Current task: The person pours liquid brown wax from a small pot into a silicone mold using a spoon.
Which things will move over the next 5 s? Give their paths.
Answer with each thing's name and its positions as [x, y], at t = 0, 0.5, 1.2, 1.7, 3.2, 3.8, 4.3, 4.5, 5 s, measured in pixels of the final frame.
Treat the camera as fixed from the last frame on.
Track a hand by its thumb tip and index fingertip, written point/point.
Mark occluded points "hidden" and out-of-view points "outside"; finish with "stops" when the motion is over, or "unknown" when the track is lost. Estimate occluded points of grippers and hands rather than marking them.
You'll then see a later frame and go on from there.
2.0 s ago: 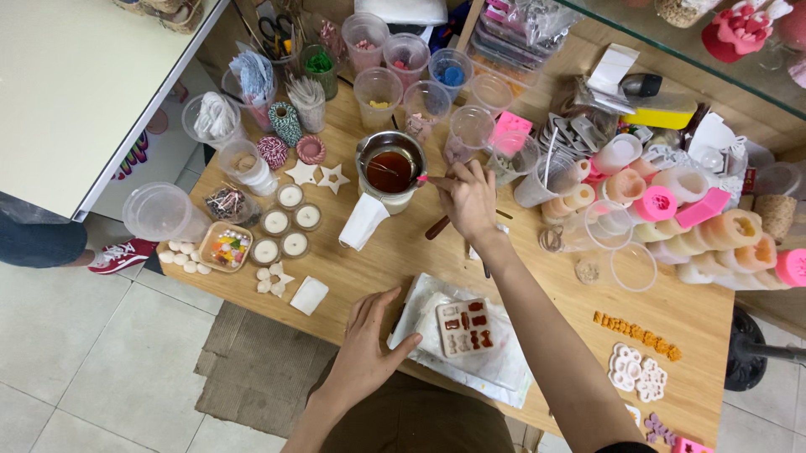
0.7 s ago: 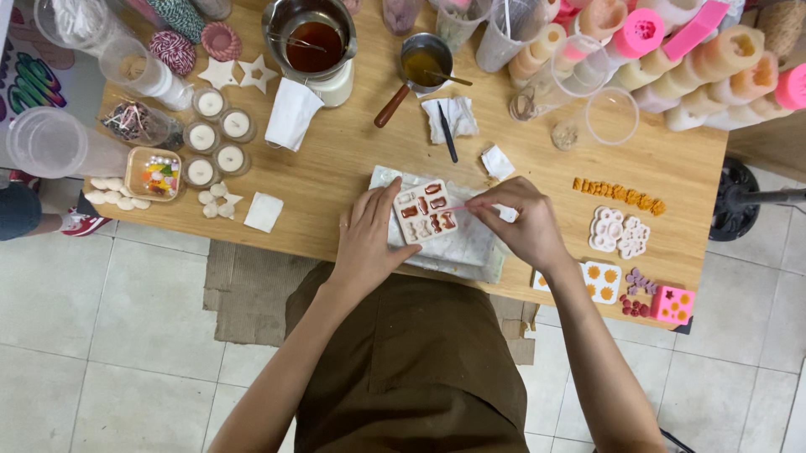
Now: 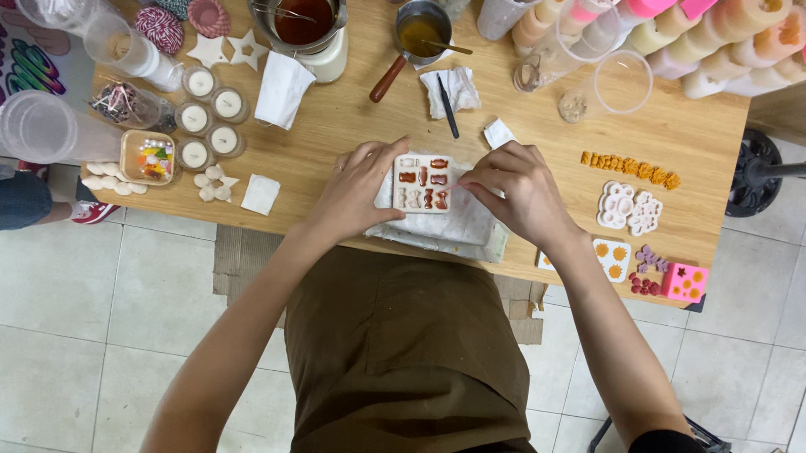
small pink spatula: [456, 186] [453, 187] [454, 189] [454, 189] [506, 195] [483, 210] [486, 197] [486, 193] [487, 185]
white silicone candy-shape mold: [422, 184] [422, 183] [424, 184] [423, 183] [423, 190] [422, 197] [425, 201] stops
left hand: [401, 223]/[404, 138] [403, 223]/[405, 138] [402, 222]/[407, 140] [403, 223]/[407, 139] [396, 237]/[398, 151] [400, 261]/[384, 179] [404, 278]/[383, 193] [409, 286]/[389, 199] [407, 301]/[390, 212]
right hand: [468, 191]/[467, 184] [466, 195]/[462, 186] [468, 193]/[464, 185] [466, 194]/[463, 187] [511, 204]/[502, 198] [490, 222]/[473, 210] [494, 210]/[477, 198] [495, 205]/[479, 193] [495, 199]/[486, 192]

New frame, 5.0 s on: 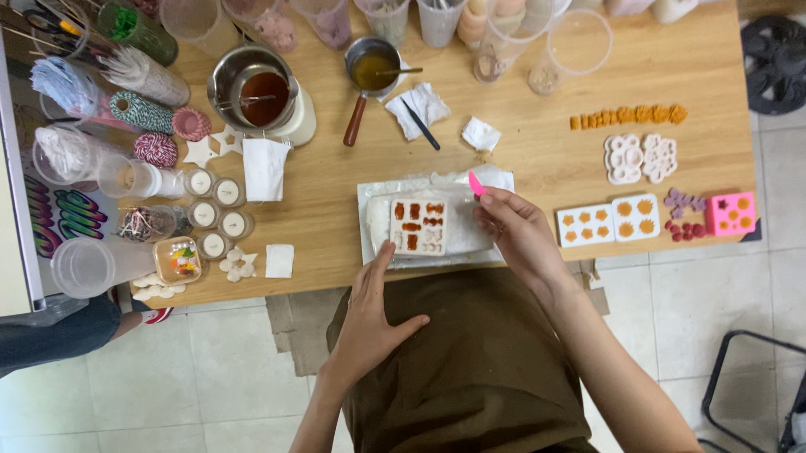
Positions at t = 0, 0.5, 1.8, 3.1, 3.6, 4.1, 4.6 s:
small pink spatula: [477, 187] [369, 85] [484, 219] [457, 225] stops
left hand: [427, 323]/[388, 243] [416, 294]/[375, 239] [420, 272]/[377, 222] [422, 278]/[387, 226] stops
right hand: [489, 200]/[479, 195] [380, 92]/[377, 80] [497, 224]/[494, 215] [473, 230]/[467, 219] stops

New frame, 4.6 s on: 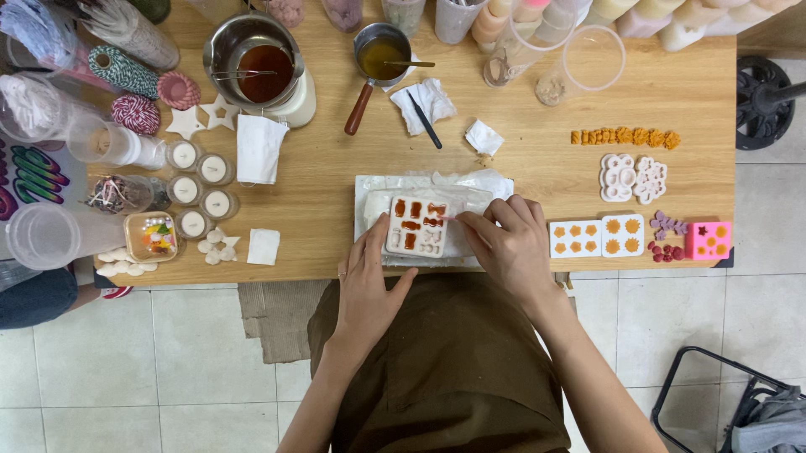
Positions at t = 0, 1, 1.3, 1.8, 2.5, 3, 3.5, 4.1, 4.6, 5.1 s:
small pink spatula: [452, 218] [453, 217] [451, 217] [463, 191] [311, 60] [340, 61] [405, 59] [485, 170] [464, 107] [517, 129]
left hand: [413, 272]/[382, 216] [413, 272]/[382, 217] [412, 272]/[381, 216] [412, 270]/[381, 215] [386, 270]/[340, 224] [377, 271]/[335, 229] [386, 265]/[346, 220] [404, 264]/[370, 215] [426, 270]/[399, 184] [420, 264]/[395, 181]
right hand: [466, 226]/[463, 215] [467, 225]/[467, 214] [468, 225]/[467, 215] [478, 201]/[469, 203] [330, 64]/[342, 71] [357, 60]/[369, 68] [434, 64]/[441, 61] [504, 170]/[504, 163] [475, 112]/[470, 103] [531, 143]/[525, 132]

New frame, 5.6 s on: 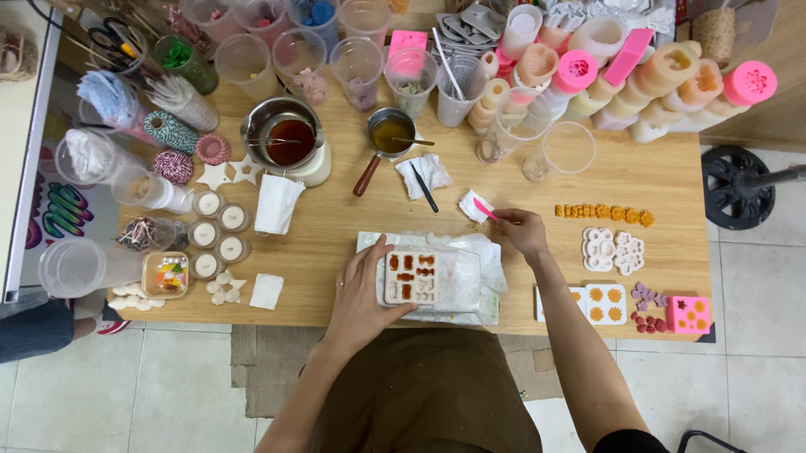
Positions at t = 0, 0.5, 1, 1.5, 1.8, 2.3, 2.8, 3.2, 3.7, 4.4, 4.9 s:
small pink spatula: [486, 210] [486, 220] [486, 220] [486, 220] [487, 216] [444, 189] [433, 182] stops
steel melting pot: [282, 133] [282, 133] [282, 133] [281, 141] [290, 139] [298, 139] [295, 138] [299, 142] [298, 142] [285, 148] [280, 143]
small crumpled white tissue: [475, 206] [475, 206] [475, 206] [475, 206] [475, 206] [475, 206] [478, 204] [481, 219] [348, 156] hidden hidden
folded white paper towel: [277, 204] [277, 204] [277, 204] [270, 207] [271, 204] [277, 204] [270, 201] [278, 207] [278, 203] [251, 212] [250, 211]
left hand: [415, 310]/[380, 235] [334, 260]/[297, 236] [262, 178]/[306, 195] [278, 182]/[313, 199] [277, 198]/[302, 198] [274, 197]/[286, 199] [277, 195]/[274, 193] [287, 198]/[303, 195] [289, 185]/[311, 197] [276, 193]/[306, 212] [272, 193]/[307, 210]
right hand: [499, 221]/[495, 212] [501, 203]/[497, 195] [451, 181]/[450, 176] [500, 200]/[503, 186] [498, 228]/[506, 219] [466, 206]/[470, 197] [491, 202]/[500, 180] [492, 206]/[492, 198] [390, 150]/[398, 134] [289, 155]/[277, 163] [333, 165]/[290, 156]

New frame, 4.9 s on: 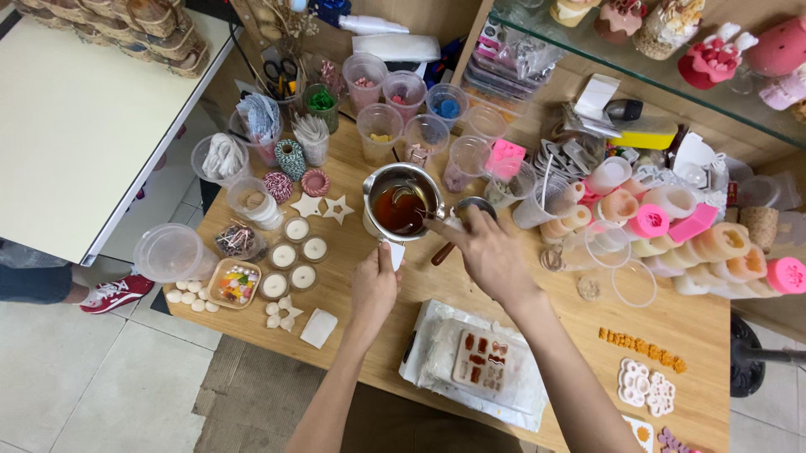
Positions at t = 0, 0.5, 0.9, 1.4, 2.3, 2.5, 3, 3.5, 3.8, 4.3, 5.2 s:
steel melting pot: [402, 203] [421, 208] [430, 207] [435, 214] [428, 215] [426, 214] [423, 216] [424, 219] [426, 221] [437, 232] [485, 276]
metal spoon: [421, 211] [445, 211] [451, 212] [448, 214] [434, 212] [440, 210] [434, 225] [435, 233] [442, 230] [428, 222] [509, 263]
small crumpled white tissue: hidden [482, 207] [477, 223] [483, 226] [450, 193] [450, 198] [438, 208] [438, 212] [444, 214] [446, 222] [533, 277]
folded white paper towel: [394, 255] [414, 261] [422, 261] [428, 267] [425, 265] [423, 263] [423, 264] [425, 266] [426, 269] [425, 281] [454, 331]
left hand: [385, 242]/[403, 265] [405, 250]/[425, 273] [413, 249]/[434, 273] [420, 255]/[435, 278] [418, 255]/[429, 275] [415, 254]/[429, 276] [415, 256]/[428, 274] [416, 256]/[430, 276] [416, 259]/[431, 278] [417, 270]/[431, 294] [455, 316]/[456, 338]
right hand: [465, 238]/[434, 219] [488, 217]/[491, 203] [491, 233]/[478, 220] [475, 228]/[481, 215] [446, 197]/[442, 187] [447, 204]/[448, 195] [437, 215]/[435, 208] [436, 219]/[436, 213] [443, 218]/[444, 211] [444, 227]/[438, 212] [528, 268]/[530, 258]

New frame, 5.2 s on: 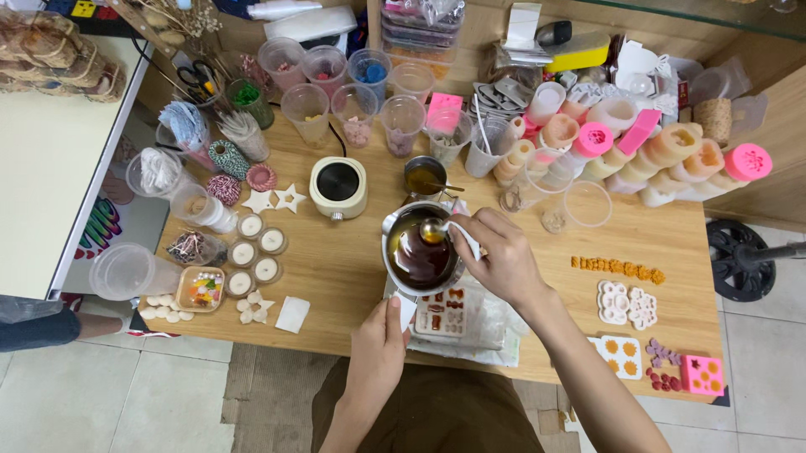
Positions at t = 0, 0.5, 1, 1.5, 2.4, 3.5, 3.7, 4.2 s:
steel melting pot: [423, 248] [422, 249] [421, 252] [411, 255] [395, 280] [372, 275] stops
metal spoon: [435, 230] [431, 239] [431, 247] [425, 256] [405, 281] [426, 295] stops
small crumpled white tissue: [465, 239] [466, 247] [470, 247] [469, 255] [449, 286] [472, 307] [470, 308] [469, 313]
folded white paper towel: [404, 310] [403, 309] [400, 313] [392, 314] [379, 340] [362, 332] stops
left hand: [396, 295]/[408, 316] [395, 301]/[402, 319] [394, 305]/[401, 325] [385, 307]/[389, 325] [372, 336]/[378, 353] [355, 327]/[361, 343] stops
right hand: [454, 231]/[453, 220] [453, 240]/[453, 227] [458, 238]/[457, 229] [457, 242]/[456, 233] [436, 274]/[435, 266] [458, 291]/[459, 284] stops

